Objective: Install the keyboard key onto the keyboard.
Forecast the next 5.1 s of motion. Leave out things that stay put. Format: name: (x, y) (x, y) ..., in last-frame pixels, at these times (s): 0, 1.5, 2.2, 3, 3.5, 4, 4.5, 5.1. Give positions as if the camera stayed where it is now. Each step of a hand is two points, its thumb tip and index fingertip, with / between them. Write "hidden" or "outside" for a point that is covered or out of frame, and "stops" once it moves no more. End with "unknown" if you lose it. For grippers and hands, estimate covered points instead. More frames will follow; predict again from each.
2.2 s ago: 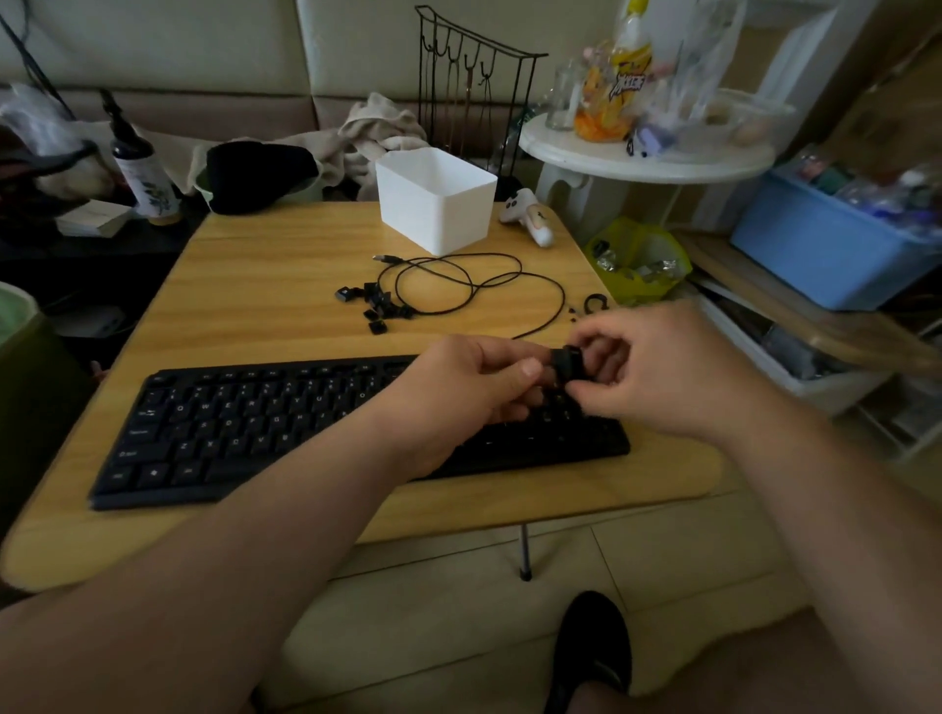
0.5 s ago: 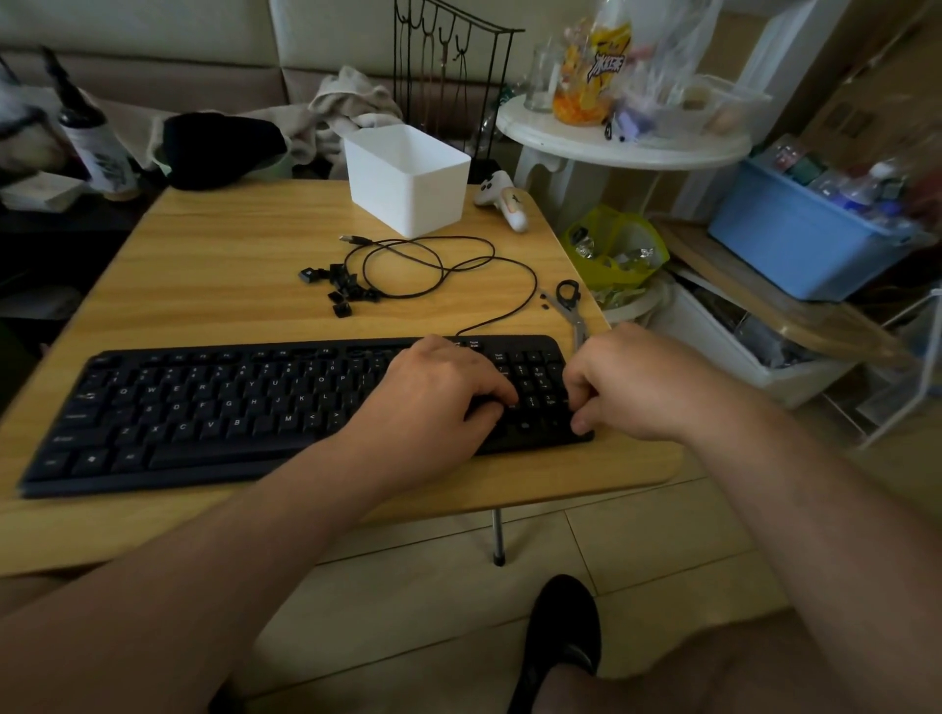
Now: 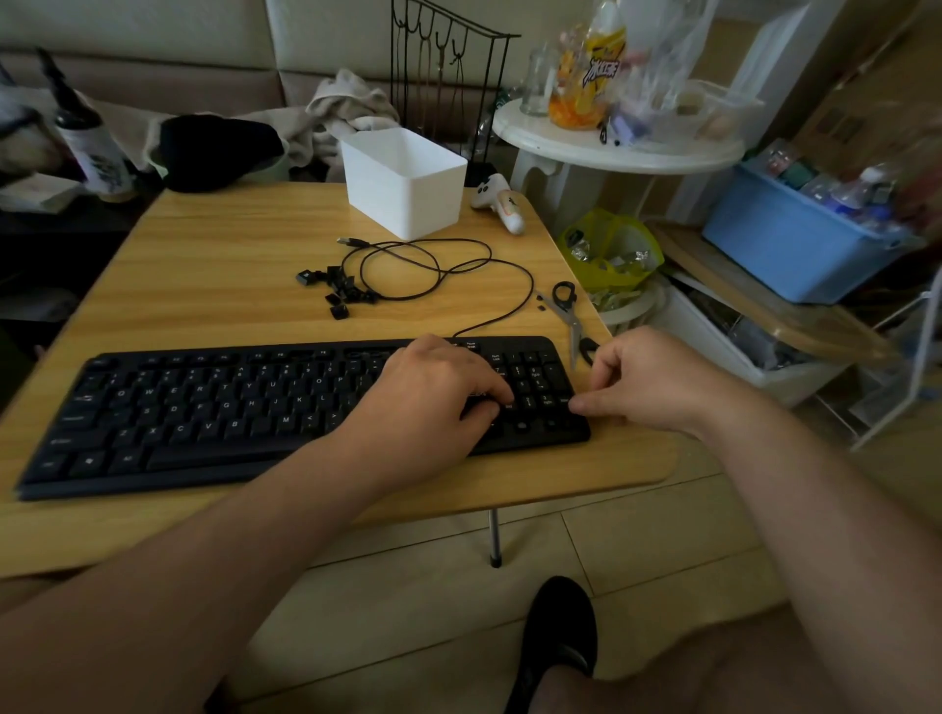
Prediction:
small black keycap: hidden (386, 297) (378, 297) (420, 296) (477, 333) (490, 361) (543, 375) (559, 414)
left hand: (493, 399)/(513, 391) (374, 310)/(384, 295) (373, 321)/(373, 293) (404, 297)/(408, 299) (461, 335)/(490, 319) (474, 353)/(487, 341) (490, 414)/(518, 350) (503, 418)/(527, 406)
right hand: (564, 406)/(589, 402) (383, 310)/(373, 279) (384, 307)/(372, 281) (434, 304)/(420, 279) (472, 357)/(458, 311) (497, 380)/(481, 344) (543, 385)/(535, 369) (554, 428)/(542, 404)

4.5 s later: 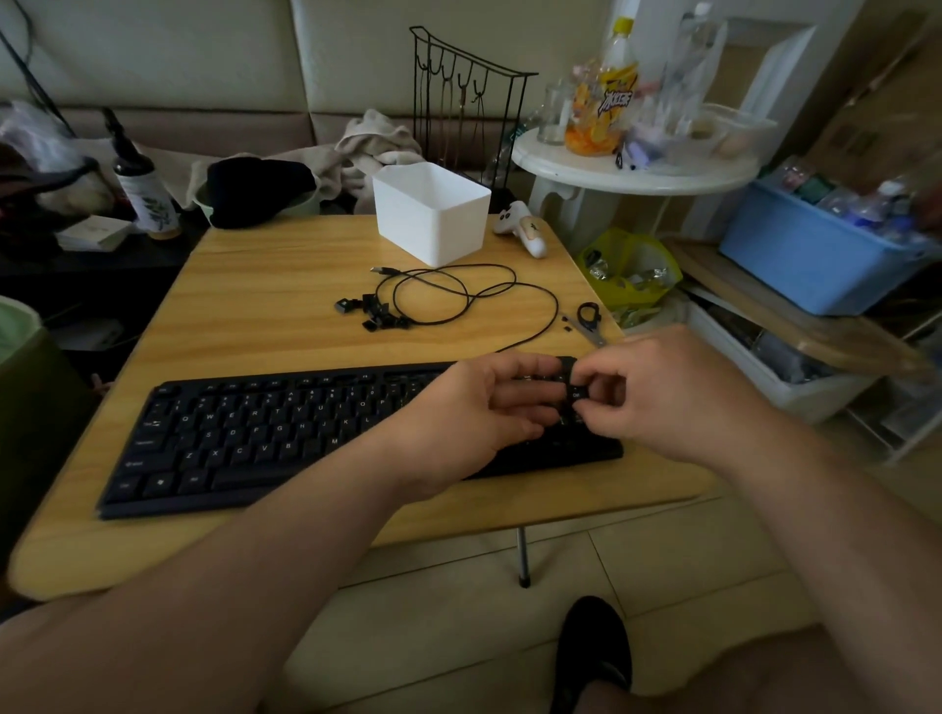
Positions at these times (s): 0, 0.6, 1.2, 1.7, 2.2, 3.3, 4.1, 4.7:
small black keycap: (577, 395) (592, 432) (585, 437) (583, 437) hidden hidden hidden hidden
left hand: (527, 433)/(552, 372) (539, 437)/(561, 425) (562, 457)/(577, 437) (567, 461)/(579, 437) (574, 461)/(580, 440) (542, 423)/(554, 408) (367, 323)/(363, 302) (401, 317)/(403, 315)
right hand: (578, 404)/(569, 389) (588, 446)/(575, 422) (586, 441)/(585, 441) (590, 431)/(586, 441) (595, 436)/(575, 445) (549, 396)/(572, 404) (437, 339)/(432, 339) (409, 326)/(405, 300)

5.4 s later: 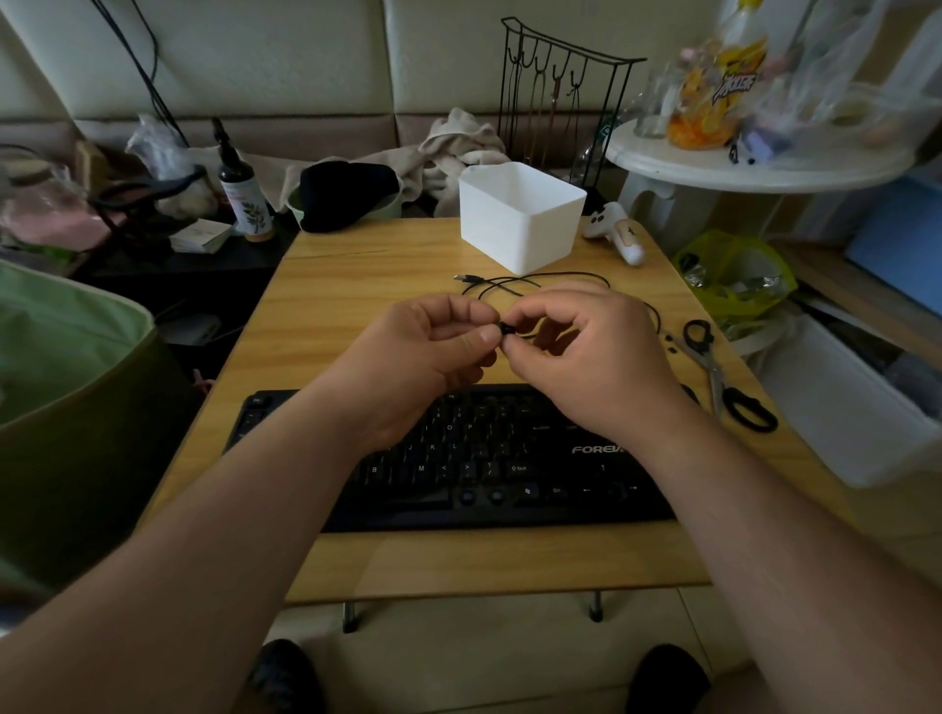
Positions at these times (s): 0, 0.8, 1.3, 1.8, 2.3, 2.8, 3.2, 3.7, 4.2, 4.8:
small black keycap: (506, 330) (462, 343) (507, 383) (496, 392) hidden hidden hidden hidden hidden hidden
small black keycap: hidden hidden hidden hidden hidden hidden hidden (499, 323) (513, 311) (520, 348)
left hand: (495, 343)/(494, 327) (457, 350)/(456, 339) (399, 372)/(415, 366) (424, 378)/(439, 365) (471, 398)/(501, 385) (454, 348)/(472, 338) (456, 341)/(470, 332) (486, 318)/(497, 323) (495, 319)/(514, 311) (506, 341)/(514, 342)
right hand: (506, 341)/(501, 325) (467, 349)/(464, 346) (506, 379)/(505, 380) (498, 388)/(494, 391) (509, 391)/(501, 400) (494, 392)/(501, 390) (500, 356)/(510, 369) (493, 333)/(484, 306) (515, 314)/(507, 289) (528, 353)/(519, 340)

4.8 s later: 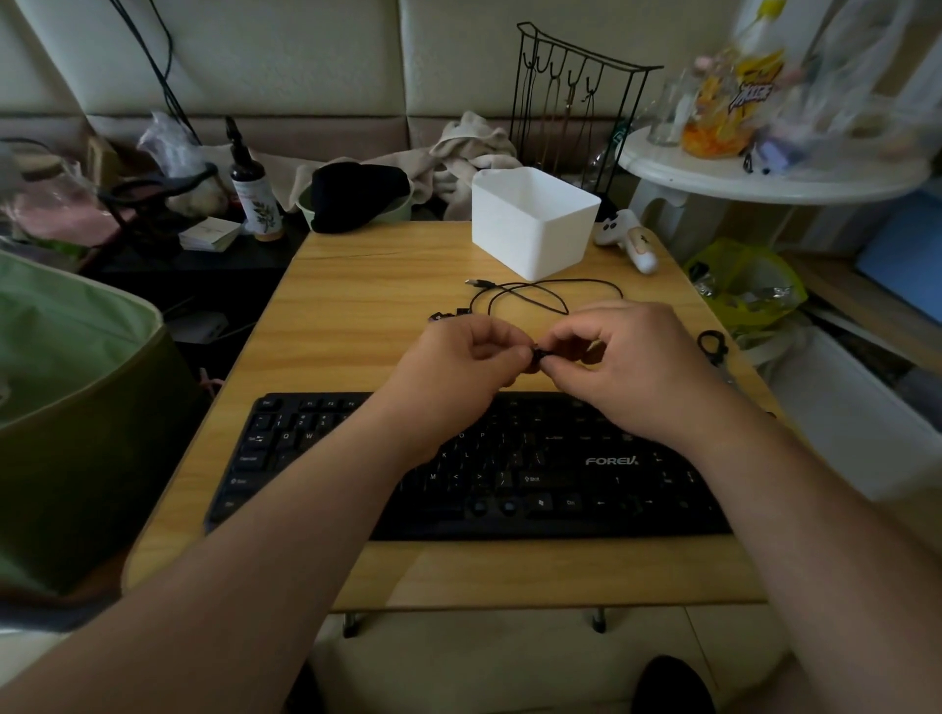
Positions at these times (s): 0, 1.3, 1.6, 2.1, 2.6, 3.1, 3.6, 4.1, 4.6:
small black keycap: (536, 356) (548, 402) hidden hidden hidden hidden hidden hidden hidden
small black keycap: hidden hidden hidden hidden (510, 392) (511, 375) (511, 357) (512, 337) (523, 352)
left hand: (522, 349)/(529, 350) (531, 396)/(549, 394) (525, 392)/(538, 394) (465, 334)/(477, 317) (480, 345)/(494, 344) (499, 373)/(530, 378) (503, 361)/(505, 357) (506, 343)/(506, 323) (505, 348)/(509, 338)
right hand: (544, 361)/(534, 348) (567, 387)/(546, 403) (563, 388)/(548, 401) (536, 351)/(537, 357) (556, 360)/(524, 350) (545, 363)/(511, 361) (535, 364)/(512, 356) (508, 356)/(503, 318) (529, 357)/(508, 329)

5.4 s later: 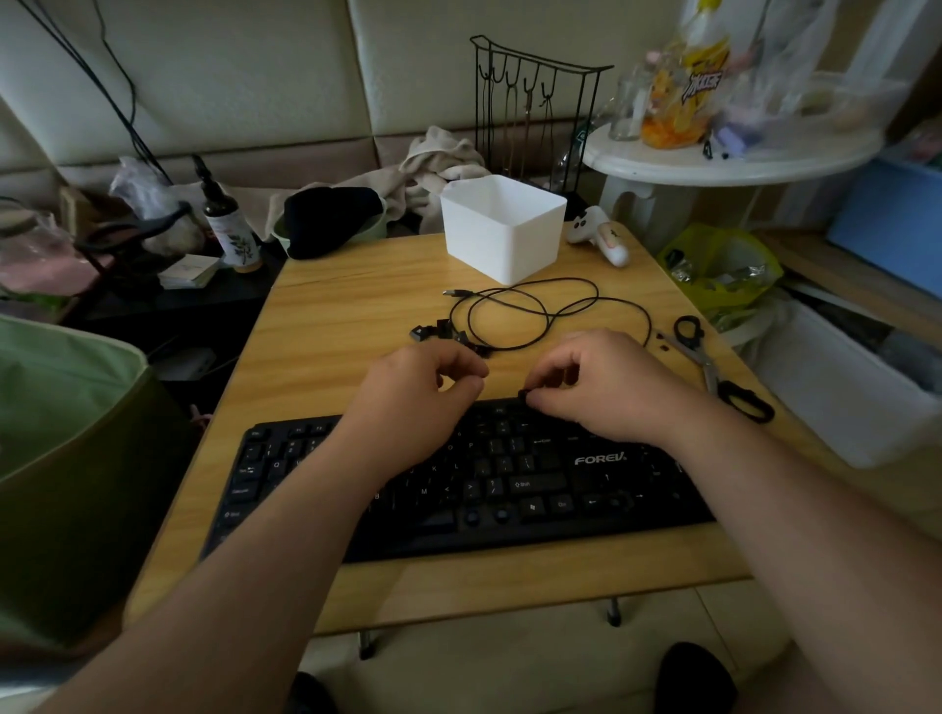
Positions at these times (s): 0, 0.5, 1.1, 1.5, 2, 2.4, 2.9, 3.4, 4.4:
small black keycap: hidden hidden hidden hidden hidden hidden (499, 331) (513, 326) (500, 467)
left hand: (479, 375)/(487, 372) (505, 387)/(508, 391) (515, 403)/(514, 399) (514, 405)/(517, 404) (449, 344)/(469, 307) (453, 347)/(456, 342) (486, 331)/(508, 325) (493, 327)/(498, 311) (473, 439)/(481, 420)
right hand: (522, 397)/(525, 393) (517, 409)/(521, 407) (520, 404)/(518, 404) (519, 409)/(517, 405) (524, 368)/(525, 374) (521, 364)/(522, 372) (503, 333)/(498, 312) (506, 339)/(503, 310) (497, 480)/(492, 455)

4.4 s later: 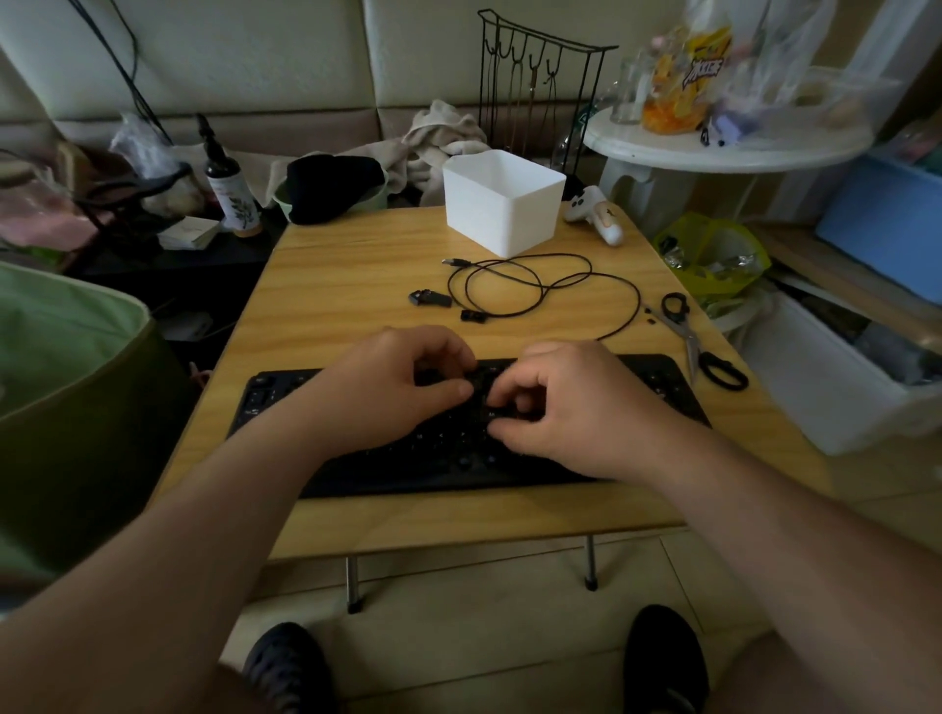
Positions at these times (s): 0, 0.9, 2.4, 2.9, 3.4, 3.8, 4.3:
small black keycap: (492, 414) (464, 456) (465, 451) (459, 451) (464, 450) (469, 430) (471, 452)
left hand: (467, 389)/(475, 371) (465, 450)/(449, 432) (449, 463)/(448, 434) (462, 450)/(459, 432) (463, 461)/(461, 435) (438, 413)/(452, 373) (416, 411)/(429, 389)
right hand: (488, 424)/(484, 403) (456, 462)/(460, 457) (452, 454)/(447, 438) (459, 453)/(450, 445) (460, 464)/(449, 431) (469, 441)/(453, 408) (469, 449)/(453, 434)

